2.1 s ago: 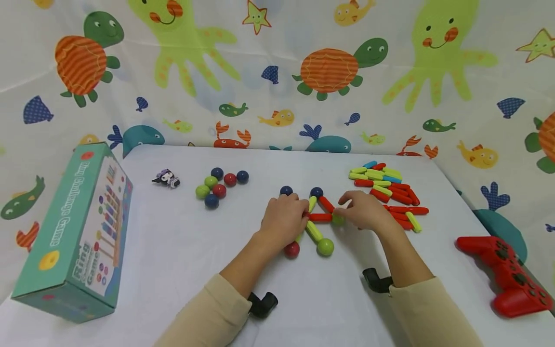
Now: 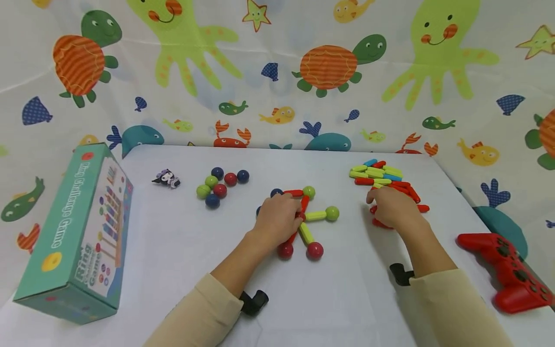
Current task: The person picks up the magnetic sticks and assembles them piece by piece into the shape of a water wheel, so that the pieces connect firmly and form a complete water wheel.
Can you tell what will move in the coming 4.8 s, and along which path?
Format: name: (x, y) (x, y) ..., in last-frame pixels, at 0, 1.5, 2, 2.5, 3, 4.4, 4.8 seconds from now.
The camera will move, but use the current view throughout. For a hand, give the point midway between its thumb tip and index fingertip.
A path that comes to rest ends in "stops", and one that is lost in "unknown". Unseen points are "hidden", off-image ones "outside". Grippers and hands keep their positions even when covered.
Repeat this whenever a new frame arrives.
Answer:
red magnetic stick: hidden (317, 197) (319, 201) (305, 196) (294, 192) stops
right hand: (365, 213) (314, 197) (321, 206) (314, 198) (341, 197) (318, 204) (330, 220)

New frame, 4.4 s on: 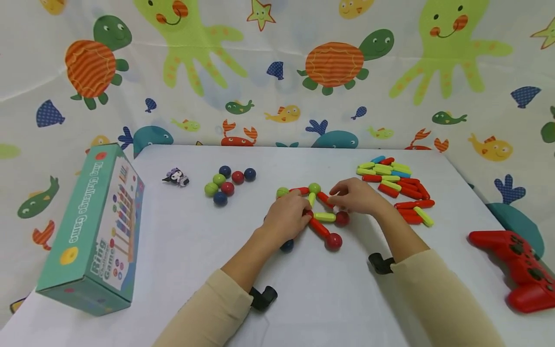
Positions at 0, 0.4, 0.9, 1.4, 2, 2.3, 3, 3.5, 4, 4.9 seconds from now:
red magnetic stick: (325, 200) (325, 199) (320, 195) (299, 189) (297, 188) stops
red magnetic stick: hidden hidden hidden hidden hidden hidden (383, 181) (336, 186) (328, 193) (323, 194)
right hand: (325, 201) (337, 217) (331, 202) (318, 188) (392, 206) (393, 207) (372, 182) (328, 183) (319, 191) (332, 198)

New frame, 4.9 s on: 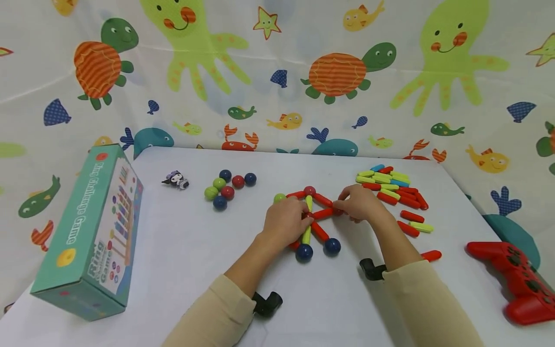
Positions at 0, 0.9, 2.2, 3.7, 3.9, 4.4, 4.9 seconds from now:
red magnetic stick: (294, 246) (299, 247) (299, 248) (324, 248) stops
red magnetic stick: (295, 196) (283, 198) (284, 198) hidden hidden hidden hidden
red magnetic stick: (323, 200) (312, 196) (312, 197) (292, 198) stops
red magnetic stick: (408, 229) (400, 225) (333, 213) (322, 201) stops
red magnetic stick: (430, 256) (430, 256) (430, 256) (430, 256) (430, 256) (429, 254) (424, 245)
right hand: (332, 204) (388, 224) (330, 214) (335, 211) (345, 213) (411, 249) (411, 247)

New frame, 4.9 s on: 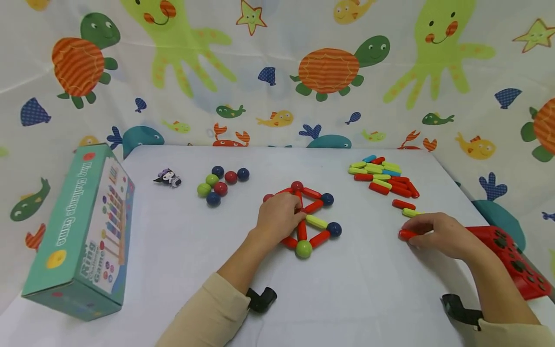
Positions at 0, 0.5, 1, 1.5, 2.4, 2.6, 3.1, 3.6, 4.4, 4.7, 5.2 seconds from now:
red magnetic stick: (410, 234) (363, 212) (333, 212) (333, 213) (329, 211) stops
yellow-green magnetic stick: (414, 213) (414, 213) (414, 213) (414, 213) (414, 213) (414, 213) (410, 214) (407, 215) (320, 198) (304, 199) (302, 200)
left hand: (297, 217) (298, 218) (298, 218) (298, 218) (298, 217) (298, 216) (296, 211) (274, 200) (250, 199) (227, 194) (207, 197)
right hand: (402, 236) (354, 207) (329, 207) (328, 209) (326, 204) (327, 203) (382, 199) (401, 218) (315, 196) (298, 199) (296, 204)

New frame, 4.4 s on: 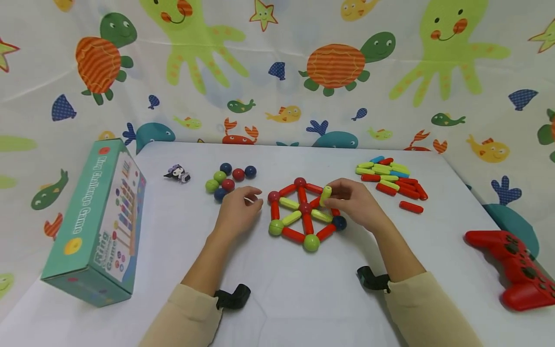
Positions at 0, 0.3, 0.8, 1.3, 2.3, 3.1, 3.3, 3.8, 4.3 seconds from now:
yellow-green magnetic stick: (325, 197) (309, 197) (307, 198) (307, 199) hidden (309, 200) stops
dark blue magnetic ball: (220, 194) (220, 194) (220, 195) (234, 198) (311, 188) stops
red magnetic stick: (411, 207) (411, 207) (411, 207) (411, 207) (411, 207) (411, 207) (411, 207) (406, 205) (350, 187)
left hand: (256, 196) (234, 191) (215, 193) (229, 196) (305, 188) stops
right hand: (321, 196) (304, 198) (301, 203) (302, 205) (300, 202) (352, 190) (394, 193) (402, 206) (345, 190)

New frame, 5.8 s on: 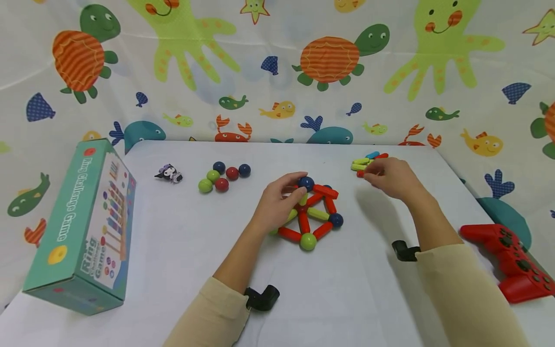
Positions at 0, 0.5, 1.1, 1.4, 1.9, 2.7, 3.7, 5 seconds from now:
red magnetic stick: hidden (374, 188) (341, 208) (339, 209) stops
red magnetic ball: (222, 184) (222, 184) (222, 184) (222, 184) (222, 184) (222, 184) (321, 171) (346, 199)
left hand: (302, 182) (301, 181) (301, 182) (301, 182) (294, 180) (216, 177) (315, 169) (345, 201)
right hand: (359, 177) (370, 193) (336, 209) stops

